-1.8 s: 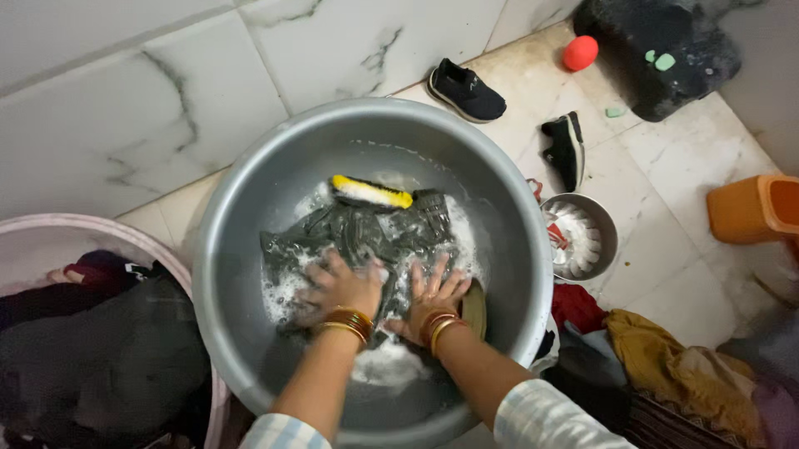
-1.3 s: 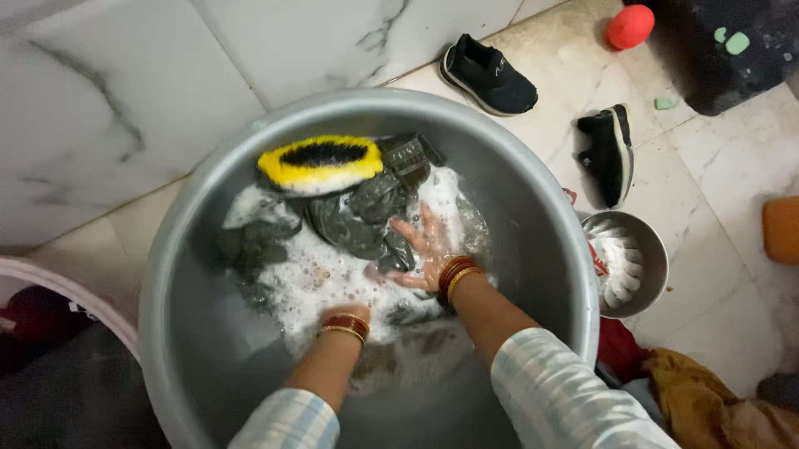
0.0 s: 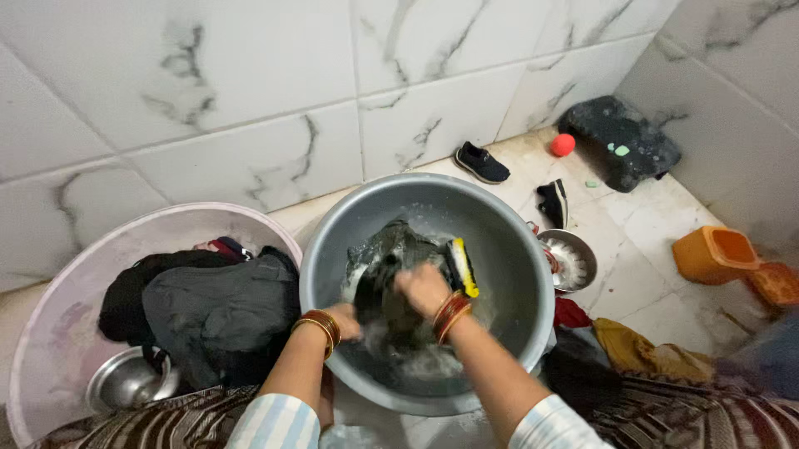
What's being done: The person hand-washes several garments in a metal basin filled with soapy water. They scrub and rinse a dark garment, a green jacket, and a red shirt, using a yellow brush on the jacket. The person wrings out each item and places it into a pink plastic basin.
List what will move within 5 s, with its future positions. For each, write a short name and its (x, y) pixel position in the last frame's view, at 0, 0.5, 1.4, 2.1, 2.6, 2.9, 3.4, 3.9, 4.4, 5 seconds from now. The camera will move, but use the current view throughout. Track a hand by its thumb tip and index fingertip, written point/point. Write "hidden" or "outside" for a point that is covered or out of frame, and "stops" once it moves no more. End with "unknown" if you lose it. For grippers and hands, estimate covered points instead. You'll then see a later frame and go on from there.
dark olive green garment: (393, 287) (380, 227) (399, 308) (421, 283) (405, 266) (411, 267) (418, 291) (415, 282) (417, 277) (401, 301)
left hand: (358, 335)/(350, 315) (351, 255)/(318, 241) (392, 318)/(361, 318) (380, 289)/(370, 291) (280, 186)/(270, 158) (350, 267)/(359, 252) (391, 258)/(375, 230) (404, 274)/(390, 251) (410, 259)/(397, 241) (373, 264)/(374, 271)
right hand: (402, 280)/(405, 291) (453, 182)/(452, 179) (455, 334)/(477, 315) (460, 241)/(462, 229) (522, 212)/(530, 200) (477, 257)/(475, 228) (429, 254)/(437, 227) (407, 271)/(415, 242) (417, 259)/(429, 257) (398, 305)/(411, 282)

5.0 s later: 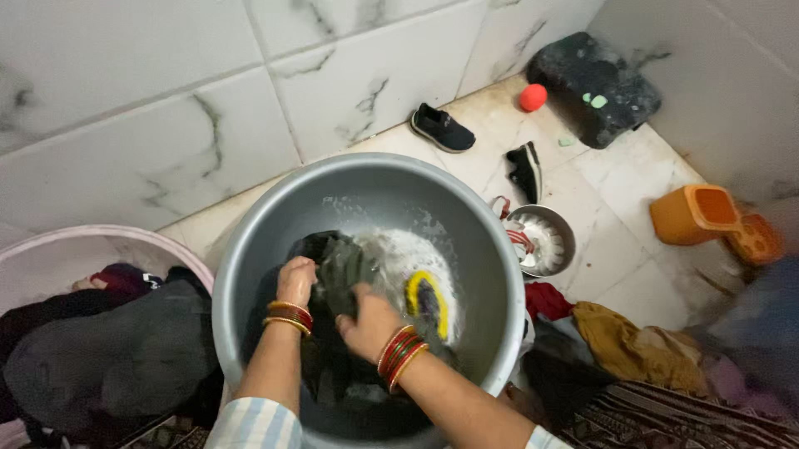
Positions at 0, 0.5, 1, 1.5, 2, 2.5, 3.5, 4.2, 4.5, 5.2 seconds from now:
dark olive green garment: (350, 312) (356, 319) (365, 315) (361, 307) (354, 302) (354, 302) (405, 280) (360, 335) (367, 313) (370, 295)
yellow and black scrub brush: (427, 303) (400, 266) (398, 259) (457, 257) (594, 272) (595, 265) (577, 280) stops
left hand: (318, 263)/(322, 269) (382, 303)/(364, 270) (384, 293)/(369, 265) (404, 287)/(392, 254) (504, 330)/(497, 268) (503, 321)/(492, 271) (275, 246)/(261, 231) (333, 279)/(311, 251) (362, 301)/(336, 281) (363, 269)/(352, 238)
right hand: (345, 320)/(359, 289) (416, 279)/(428, 263) (412, 272)/(416, 256) (471, 280)/(476, 265) (592, 263)/(585, 272) (559, 257)/(591, 261) (508, 211)/(511, 207) (400, 281)/(403, 268) (354, 264)/(365, 226) (374, 251)/(402, 238)

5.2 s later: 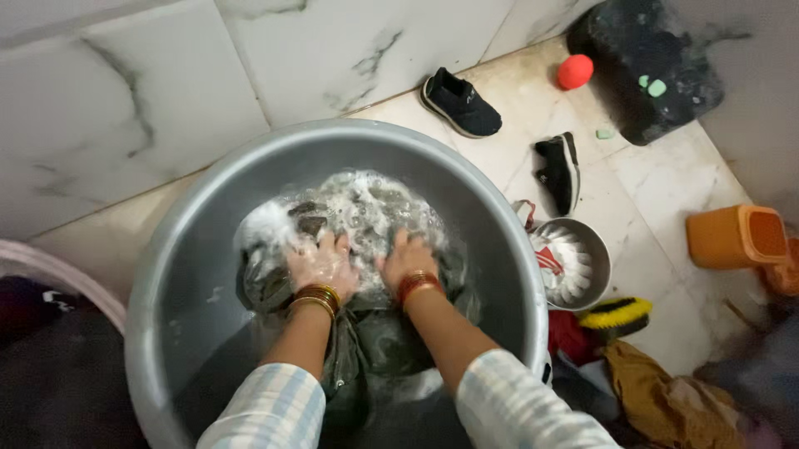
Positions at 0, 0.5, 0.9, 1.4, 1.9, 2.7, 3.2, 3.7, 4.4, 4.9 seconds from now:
dark olive green garment: (362, 306) (362, 385) (389, 385) (350, 393) (339, 354) (343, 337) (373, 380) (352, 388) (369, 327) (361, 300)
left hand: (355, 267)/(345, 226) (364, 355)/(336, 304) (333, 324)/(295, 241) (277, 369)/(247, 317) (348, 328)/(330, 288) (354, 291)/(337, 272) (370, 312)/(321, 271) (302, 301)/(282, 288) (354, 307)/(339, 279) (349, 279)/(332, 277)
right hand: (371, 249)/(406, 235) (389, 356)/(426, 305) (472, 314)/(506, 282) (441, 398)/(443, 357) (345, 305)/(357, 258) (362, 280)/(385, 262) (434, 329)/(473, 301) (463, 381)/(478, 375) (374, 312)/(403, 265) (371, 289)/(397, 243)

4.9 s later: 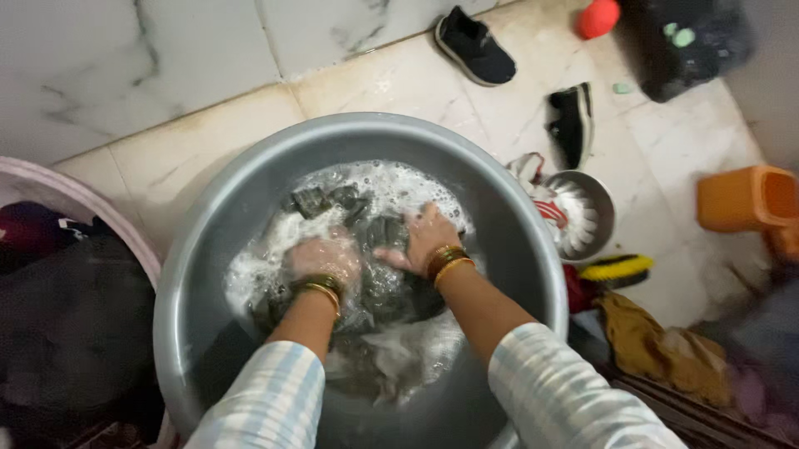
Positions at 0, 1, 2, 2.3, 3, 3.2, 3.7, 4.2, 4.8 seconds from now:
dark olive green garment: (368, 268) (377, 314) (380, 322) (383, 316) (407, 335) (398, 329) (364, 317) (370, 289) (377, 313)
left hand: (356, 246)/(339, 243) (336, 305)/(337, 282) (375, 275)/(348, 249) (365, 268)/(345, 251) (377, 260)/(356, 227) (344, 318)/(342, 293) (361, 290)/(328, 254) (358, 263)/(335, 261) (328, 255)/(327, 247)
right hand: (378, 257)/(407, 212) (490, 375)/(494, 349) (385, 266)/(404, 219) (377, 237)/(406, 213) (433, 301)/(465, 310) (384, 409)/(408, 381) (379, 306)/(427, 271) (385, 259)/(402, 248) (407, 269)/(419, 268)

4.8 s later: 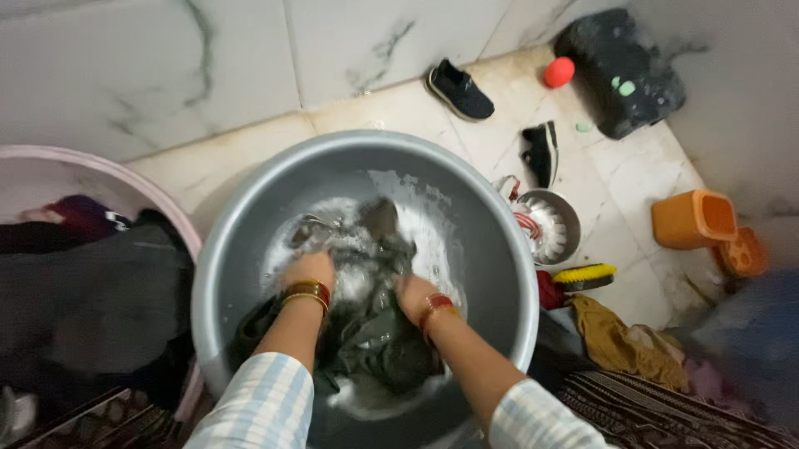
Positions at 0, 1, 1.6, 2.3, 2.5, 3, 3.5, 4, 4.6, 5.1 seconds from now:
dark olive green garment: (368, 318) (385, 272) (379, 289) (371, 263) (366, 279) (403, 230) (394, 311) (363, 272) (367, 264) (365, 279)
left hand: (325, 262)/(323, 257) (425, 387)/(430, 348) (363, 270)/(331, 245) (352, 232)/(344, 208) (321, 238)/(311, 201) (264, 132)/(282, 106) (291, 196)/(321, 195) (360, 296)/(346, 252) (343, 228)/(338, 221) (364, 244)/(343, 240)
right hand: (397, 277)/(407, 279) (498, 267)/(484, 258) (380, 280)/(399, 249) (376, 234)/(395, 225) (414, 259)/(438, 246) (547, 217)/(556, 192) (504, 306)/(484, 283) (361, 297)/(395, 257) (388, 234)/(387, 221) (393, 251)/(412, 251)

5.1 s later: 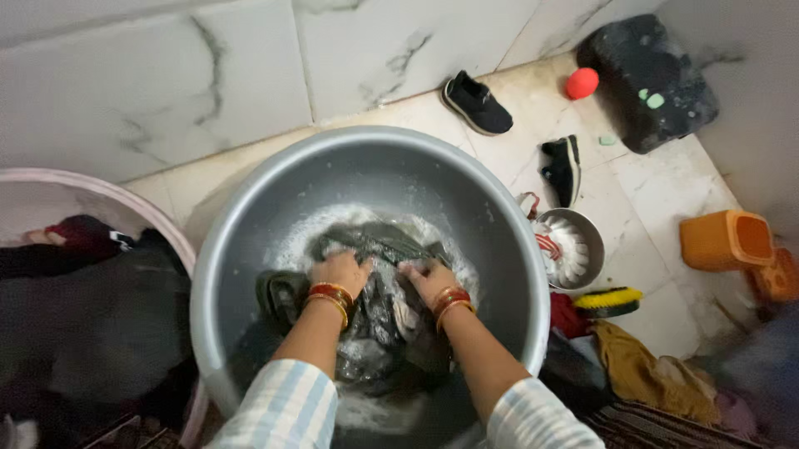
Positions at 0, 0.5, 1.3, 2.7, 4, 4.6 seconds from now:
dark olive green garment: (372, 299) (400, 326) (376, 317) (393, 340) (388, 309) (428, 287)
left hand: (371, 263)/(350, 258) (372, 289)/(376, 311) (372, 279)/(362, 264) (380, 311)/(371, 304) (372, 260)/(358, 264) (355, 192)/(355, 199)
right hand: (402, 271)/(422, 269) (478, 333)/(477, 342) (400, 302)/(400, 272) (461, 311)/(453, 307) (390, 288)/(418, 251) (533, 234)/(545, 242)

